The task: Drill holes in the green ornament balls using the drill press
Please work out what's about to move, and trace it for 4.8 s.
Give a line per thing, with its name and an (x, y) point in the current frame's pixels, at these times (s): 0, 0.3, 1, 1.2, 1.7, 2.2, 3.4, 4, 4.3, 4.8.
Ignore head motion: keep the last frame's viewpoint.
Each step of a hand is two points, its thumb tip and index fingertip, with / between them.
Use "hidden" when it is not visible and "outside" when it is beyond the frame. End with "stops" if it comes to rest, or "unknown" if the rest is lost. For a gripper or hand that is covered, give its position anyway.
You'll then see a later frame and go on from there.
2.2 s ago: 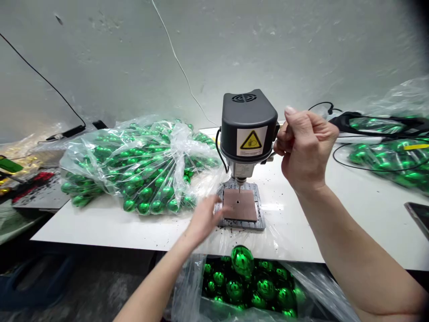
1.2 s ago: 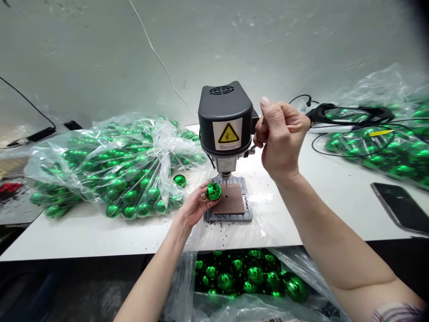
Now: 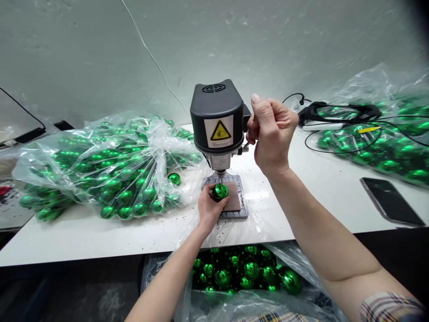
drill press feed lever: (250, 137) (250, 137) (248, 157) (248, 158) (248, 138) stops
shiny green ornament ball: (220, 191) (222, 191) (222, 191) (223, 192) (219, 194) (215, 257) hidden hidden hidden hidden
shiny green ornament ball: (174, 180) (174, 180) (174, 180) (174, 180) (174, 180) (170, 180) (218, 189) (219, 188) (218, 188) (222, 191)
left hand: (228, 196)/(217, 187) (231, 195)/(218, 187) (230, 196)/(219, 187) (230, 196)/(219, 187) (227, 201)/(217, 192) (183, 181)/(182, 177) (226, 195)/(214, 187) (223, 192)/(214, 186) (222, 192)/(213, 185) (230, 197)/(219, 187)
right hand: (254, 90)/(261, 130) (255, 92)/(261, 130) (253, 162)/(268, 183) (250, 170)/(266, 186) (246, 98)/(257, 123) (245, 90)/(255, 119) (246, 83)/(258, 119) (250, 67)/(258, 109) (249, 69)/(259, 109) (248, 71)/(258, 111)

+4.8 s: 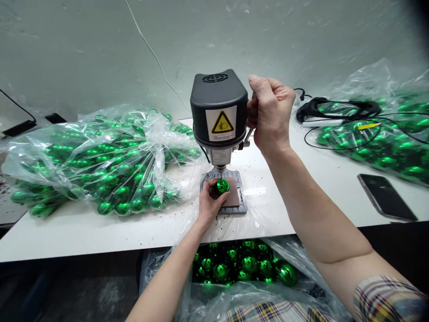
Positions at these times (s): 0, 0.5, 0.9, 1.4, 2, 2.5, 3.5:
drill press feed lever: (251, 131) (250, 145) (250, 152) (251, 130) (249, 129) (250, 132) (252, 132)
shiny green ornament ball: (222, 186) (220, 186) (220, 186) (213, 193) hidden hidden hidden
shiny green ornament ball: hidden hidden hidden hidden hidden (197, 182) (221, 187)
left hand: (229, 192)/(218, 182) (228, 191)/(218, 183) (228, 191)/(218, 183) (225, 201)/(215, 193) (184, 163)/(185, 155) (193, 180)/(193, 175) (228, 193)/(220, 179)
right hand: (253, 58)/(262, 103) (262, 121)/(265, 157) (255, 162)/(265, 181) (253, 85)/(260, 122) (253, 88)/(259, 122) (255, 89)/(263, 123) (260, 79)/(263, 122)

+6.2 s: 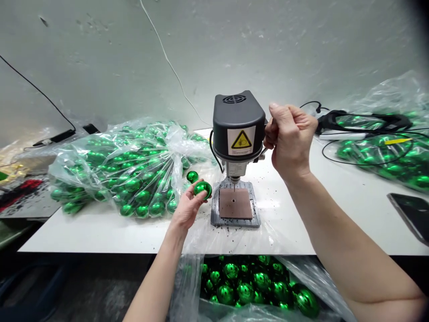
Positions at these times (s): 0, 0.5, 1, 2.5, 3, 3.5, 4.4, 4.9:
drill press feed lever: (267, 145) (269, 147) (269, 147) (267, 164) (267, 167) (267, 149) stops
shiny green ornament ball: (202, 190) (224, 194) (232, 194) (234, 196) (234, 196) (238, 271) hidden hidden
shiny green ornament ball: (192, 177) (192, 177) (192, 177) (192, 177) (192, 177) (192, 177) (214, 193) (226, 192)
left hand: (207, 190)/(204, 179) (229, 195)/(221, 188) (238, 200)/(230, 189) (241, 203)/(232, 191) (240, 203)/(231, 190) (240, 245)/(231, 227) (209, 186)/(215, 190) (229, 193)/(220, 189)
right hand: (270, 105)/(280, 132) (273, 96)/(281, 130) (274, 96)/(283, 130) (275, 170)/(281, 191) (268, 176)/(283, 195) (274, 105)/(279, 137) (276, 106)/(283, 138) (281, 101)/(284, 138)

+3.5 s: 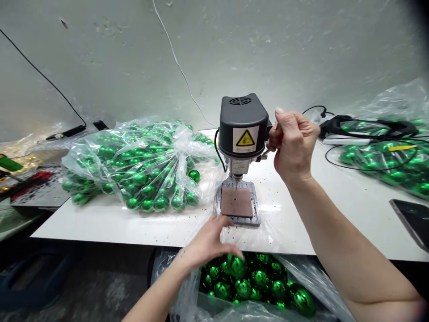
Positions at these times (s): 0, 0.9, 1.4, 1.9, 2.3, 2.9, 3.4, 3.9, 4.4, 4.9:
drill press feed lever: (269, 148) (270, 149) (269, 150) (270, 148) (270, 148) (267, 155) (268, 163) (268, 157) (267, 151) (269, 150)
shiny green ornament ball: (194, 176) (217, 189) (229, 189) (235, 192) (238, 193) (237, 194) (237, 194) (237, 193) (256, 280) (256, 280)
left hand: (240, 240)/(231, 223) (212, 183)/(217, 187) (231, 191)/(223, 187) (238, 197)/(230, 188) (243, 199)/(234, 188) (243, 201)/(234, 189) (243, 201)/(233, 189) (243, 200)/(233, 189) (223, 201)/(222, 200) (204, 168)/(203, 165)
right hand: (277, 108)/(281, 137) (279, 109)/(284, 138) (283, 104)/(286, 138) (283, 101)/(285, 136) (279, 99)/(285, 133) (279, 127)/(285, 158) (277, 168)/(281, 190) (281, 148)/(281, 175) (279, 119)/(281, 151) (280, 119)/(283, 151)

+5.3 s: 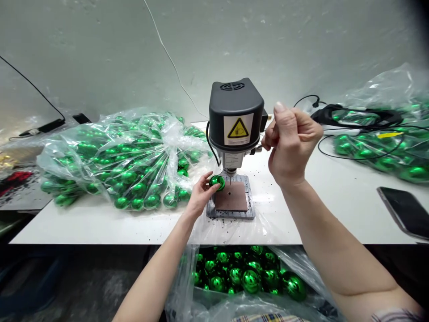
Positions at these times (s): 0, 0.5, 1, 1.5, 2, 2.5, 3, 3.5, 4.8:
drill press feed lever: (264, 143) (264, 141) (264, 142) (263, 154) (262, 158) (261, 141) (263, 141) (264, 142) (265, 146)
shiny green ornament ball: (217, 183) (228, 187) (230, 189) (231, 189) (231, 190) (236, 272) hidden hidden hidden
shiny green ornament ball: hidden hidden hidden hidden hidden hidden (196, 169) (220, 188) (230, 189)
left hand: (219, 183)/(214, 173) (230, 191)/(226, 179) (236, 196)/(230, 182) (237, 196)/(229, 182) (237, 196)/(227, 184) (226, 213)/(221, 210) (200, 178)/(196, 166) (226, 194)/(219, 180) (237, 194)/(227, 182)
right hand: (277, 106)/(280, 142) (276, 92)/(278, 128) (276, 91)/(278, 128) (275, 153)/(280, 180) (267, 164)/(279, 185) (272, 101)/(276, 132) (273, 99)/(277, 133) (275, 97)/(281, 131) (276, 104)/(279, 139)

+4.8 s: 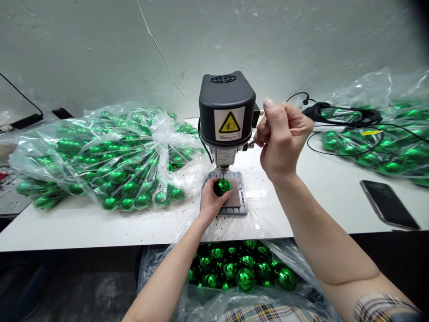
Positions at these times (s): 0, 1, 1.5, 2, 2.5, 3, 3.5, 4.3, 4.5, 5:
drill press feed lever: (256, 141) (255, 155) (255, 136) (253, 134) (256, 136) (257, 135) (257, 138) (254, 154) (254, 148) (253, 134)
shiny green ornament ball: (223, 186) (222, 187) (223, 254) hidden hidden hidden hidden hidden hidden hidden
shiny green ornament ball: hidden hidden hidden hidden (202, 177) (220, 183) (224, 186) (224, 186) (224, 186) (224, 274)
left hand: (230, 191)/(220, 180) (230, 191)/(220, 180) (226, 225)/(217, 215) (184, 164)/(182, 157) (200, 176)/(196, 173) (223, 189)/(217, 177) (228, 194)/(221, 181) (228, 194)/(220, 182) (228, 193)/(220, 182) (208, 199)/(206, 202)
right hand: (267, 98)/(270, 135) (255, 166)/(270, 185) (261, 93)/(270, 126) (261, 93)/(268, 129) (264, 92)/(270, 126) (268, 88)/(269, 124) (267, 96)/(271, 133) (255, 168)/(269, 186) (266, 143)/(270, 171) (261, 90)/(268, 123)

